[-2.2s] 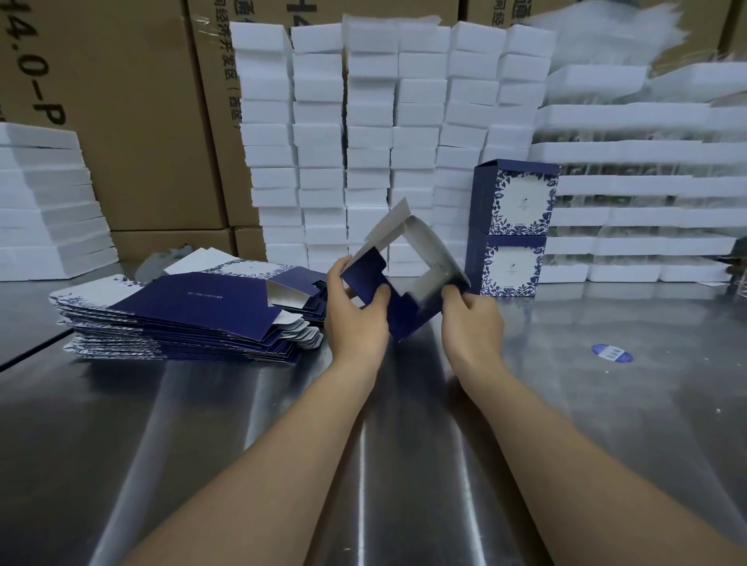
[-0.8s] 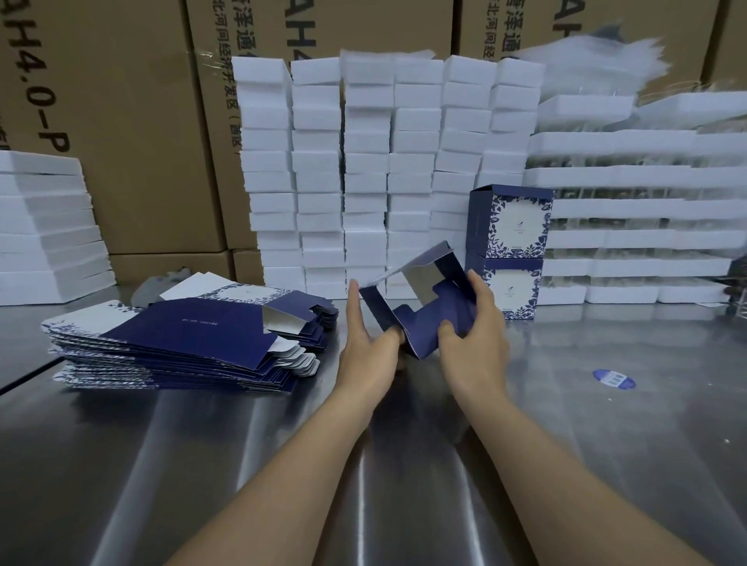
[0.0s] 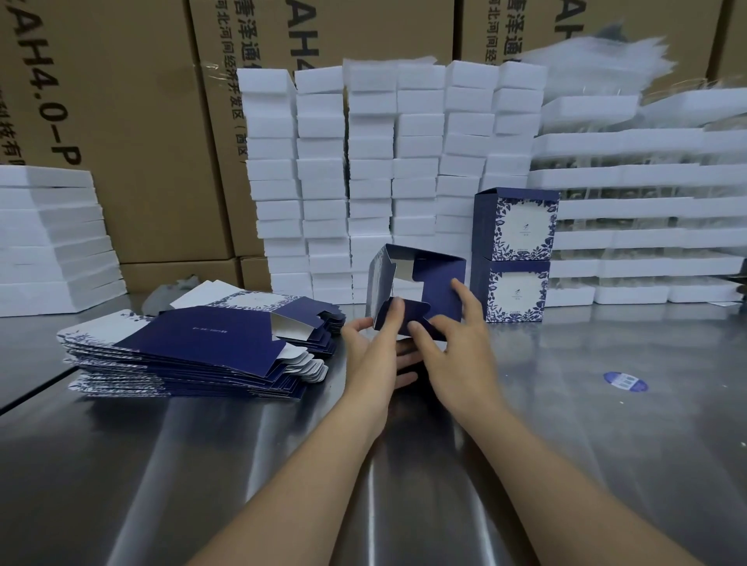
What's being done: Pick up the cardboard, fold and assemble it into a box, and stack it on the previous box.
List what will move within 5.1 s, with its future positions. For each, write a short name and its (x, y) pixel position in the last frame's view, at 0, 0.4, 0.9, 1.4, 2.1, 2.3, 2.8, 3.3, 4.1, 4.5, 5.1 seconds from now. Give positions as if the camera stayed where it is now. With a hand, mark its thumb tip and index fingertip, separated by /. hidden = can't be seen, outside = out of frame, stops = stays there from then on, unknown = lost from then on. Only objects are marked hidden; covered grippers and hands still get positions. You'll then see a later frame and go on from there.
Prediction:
navy blue floral cardboard box: (416, 292) (412, 301) (398, 292) (405, 285) (405, 265) (406, 271) (413, 277) (404, 284) (414, 284) (443, 300) (425, 300)
left hand: (401, 300)/(382, 318) (381, 308)/(367, 334) (368, 322)/(360, 335) (394, 315)/(383, 332) (391, 317)/(395, 340) (381, 327)/(389, 341) (419, 325)/(423, 346) (383, 329)/(402, 351) (376, 336)/(386, 355) (420, 340)/(406, 325) (412, 335)/(374, 288)
right hand: (412, 322)/(413, 335) (408, 331)/(417, 323) (417, 318)/(434, 333) (431, 326)/(424, 344) (434, 332)/(422, 346) (435, 332)/(429, 345) (415, 327)/(418, 344) (416, 329)/(416, 344) (432, 328)/(437, 333) (466, 317)/(463, 307) (455, 306)/(474, 287)

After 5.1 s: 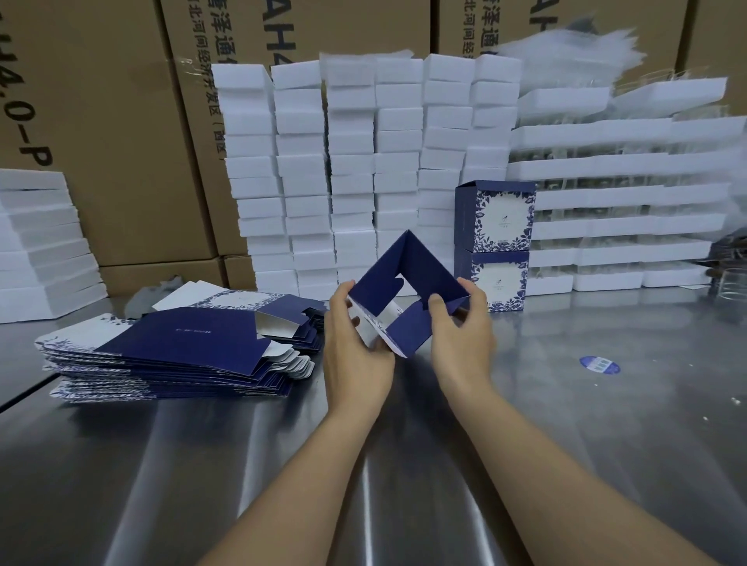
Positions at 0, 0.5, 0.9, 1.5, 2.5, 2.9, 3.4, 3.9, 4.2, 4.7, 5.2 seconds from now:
navy blue floral cardboard box: (407, 294) (424, 303) (420, 308) (376, 312) (383, 284) (401, 284) (413, 279) (376, 284) (387, 271) (378, 283) (380, 280)
left hand: (396, 328)/(356, 284) (417, 342)/(378, 275) (443, 357)/(395, 292) (381, 323)/(348, 315) (384, 331)/(353, 324) (392, 325)/(395, 343) (386, 330)/(395, 343) (388, 328)/(391, 345) (376, 325)/(377, 339) (372, 324)/(373, 336) (374, 309)/(336, 300)
right hand: (436, 299)/(454, 279) (451, 301)/(463, 285) (455, 301)/(444, 300) (394, 331)/(411, 301) (378, 341)/(377, 350) (402, 322)/(403, 339) (402, 327)/(414, 341) (397, 326)/(395, 348) (417, 320)/(406, 340) (410, 325)/(407, 338) (397, 333)/(398, 353)

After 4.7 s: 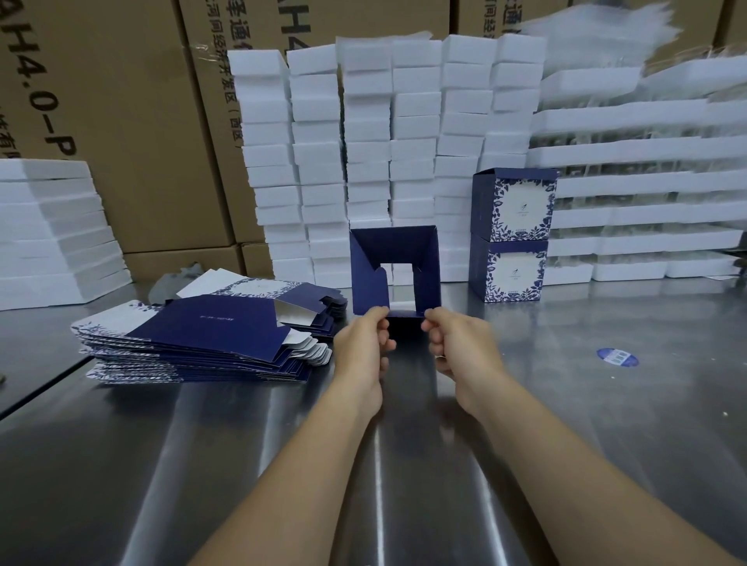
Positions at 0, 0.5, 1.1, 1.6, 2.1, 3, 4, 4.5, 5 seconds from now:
navy blue floral cardboard box: (394, 274) (397, 271) (420, 299) (404, 293) (396, 300) (409, 298) (410, 296) (411, 294) (394, 283)
left hand: (388, 314)/(389, 326) (390, 300)/(354, 290) (395, 309)/(389, 309) (380, 286)/(389, 297) (380, 295)/(372, 305) (396, 304)/(366, 294) (358, 298)/(369, 294) (358, 271)/(385, 283) (353, 276)/(378, 293)
right hand: (426, 316)/(424, 329) (413, 323)/(414, 343) (438, 314)/(435, 316) (433, 337)/(418, 303) (412, 303)/(416, 285) (415, 310)/(414, 307) (459, 263)/(423, 292) (446, 319)/(447, 270) (424, 306)/(431, 284)

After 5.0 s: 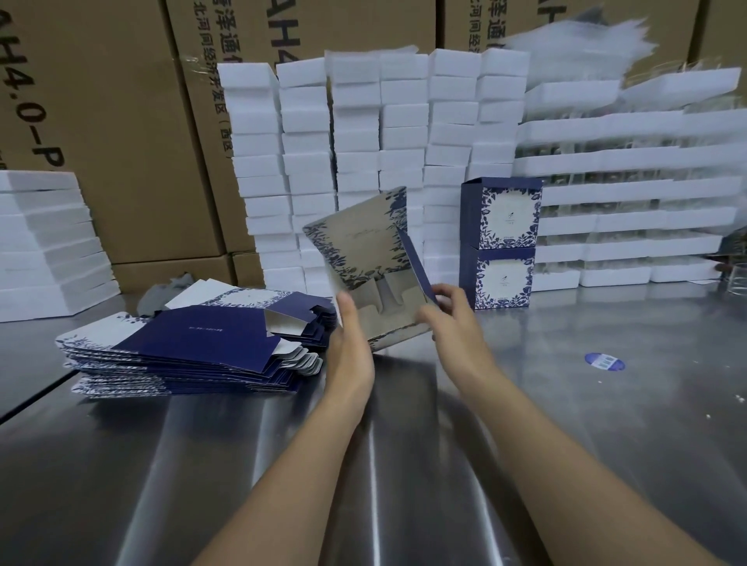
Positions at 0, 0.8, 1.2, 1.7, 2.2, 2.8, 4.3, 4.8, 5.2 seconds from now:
navy blue floral cardboard box: (383, 292) (459, 312) (483, 305) (474, 312) (462, 300) (435, 302) (426, 279) (382, 281) (391, 280)
left hand: (342, 285)/(368, 302) (414, 316)/(416, 311) (438, 321)/(437, 337) (436, 321)/(423, 275) (448, 350)/(406, 274) (386, 307)/(379, 308) (384, 304)/(387, 314) (375, 329)/(399, 339) (383, 331)/(409, 343)
right hand: (413, 315)/(420, 292) (477, 283)/(451, 291) (489, 276)/(468, 291) (455, 277)/(436, 280) (412, 265)/(402, 296) (389, 297)/(390, 307) (412, 313)/(399, 325) (380, 330)/(376, 339) (386, 329)/(382, 340)

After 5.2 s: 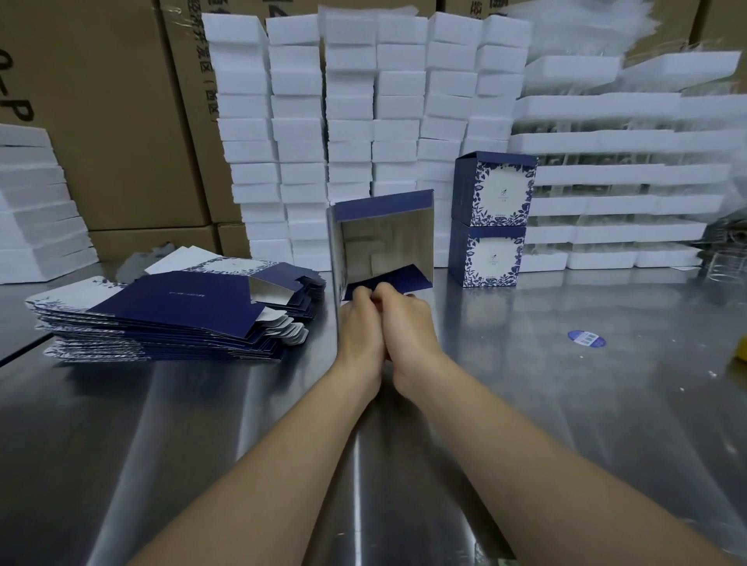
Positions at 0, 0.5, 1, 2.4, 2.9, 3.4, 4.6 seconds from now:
navy blue floral cardboard box: (381, 249) (356, 254) (343, 259) (352, 260) (375, 257) (408, 231) (403, 242)
left hand: (371, 301)/(396, 312) (382, 301)/(410, 318) (386, 297)/(414, 311) (375, 312)/(394, 319) unknown
right hand: (374, 299)/(369, 309) (375, 302)/(366, 313) (379, 297)/(371, 309) (436, 233)/(432, 215) (413, 268)/(420, 236) (437, 266)/(429, 266) (436, 278)/(422, 288)

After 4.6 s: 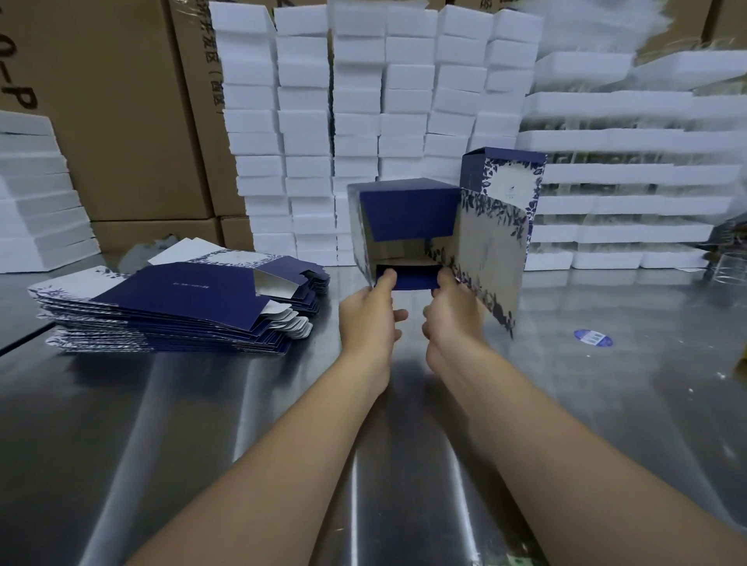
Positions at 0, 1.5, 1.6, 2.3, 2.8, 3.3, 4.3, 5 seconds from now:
navy blue floral cardboard box: (411, 237) (403, 242) (400, 241) (363, 246) (386, 255) (397, 242) (391, 278) (396, 289)
left hand: (391, 271)/(397, 295) (381, 290)/(385, 304) (386, 285)/(392, 301) (383, 283)/(407, 295) (360, 280)/(367, 300) (342, 254)/(378, 263) (392, 289)/(364, 217) (387, 269)/(389, 253)
right hand: (442, 274)/(429, 284) (425, 289)/(429, 301) (426, 284)/(427, 298) (393, 278)/(390, 299) (419, 276)/(422, 233) (436, 272)/(455, 223) (415, 277)/(443, 201) (402, 267)/(398, 257)

